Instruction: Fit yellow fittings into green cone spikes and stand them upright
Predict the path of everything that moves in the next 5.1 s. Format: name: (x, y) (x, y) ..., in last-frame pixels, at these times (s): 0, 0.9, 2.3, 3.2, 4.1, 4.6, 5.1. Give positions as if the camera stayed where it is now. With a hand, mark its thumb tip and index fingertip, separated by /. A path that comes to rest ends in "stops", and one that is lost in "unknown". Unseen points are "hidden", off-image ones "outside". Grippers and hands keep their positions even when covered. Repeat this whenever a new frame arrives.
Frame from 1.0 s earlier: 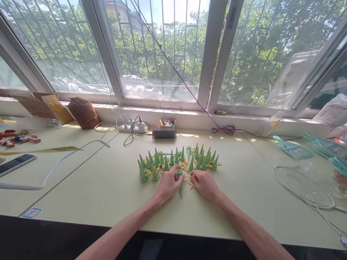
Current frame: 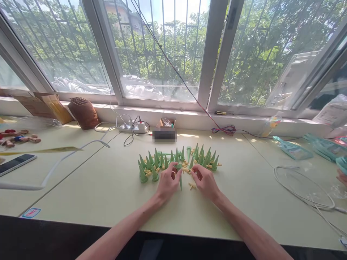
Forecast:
left hand: (182, 170)/(180, 167) (184, 172)/(183, 169) (186, 174)/(184, 170) stops
right hand: (192, 171)/(192, 174) (190, 173)/(189, 174) (190, 174)/(189, 178) (189, 175)/(189, 177) (189, 175)/(189, 178) (188, 176)/(189, 178) (190, 174)/(191, 182)

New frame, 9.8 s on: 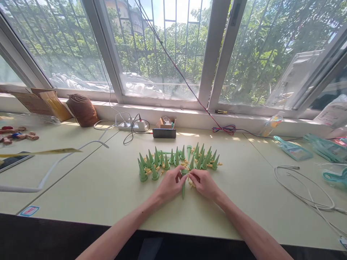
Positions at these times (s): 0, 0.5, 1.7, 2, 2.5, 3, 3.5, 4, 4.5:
right hand: (190, 175)/(191, 182) (190, 175)/(192, 182) (190, 175)/(190, 182) (190, 175)/(191, 182) (190, 175)/(190, 181) (189, 175)/(189, 178) (191, 172)/(188, 175) stops

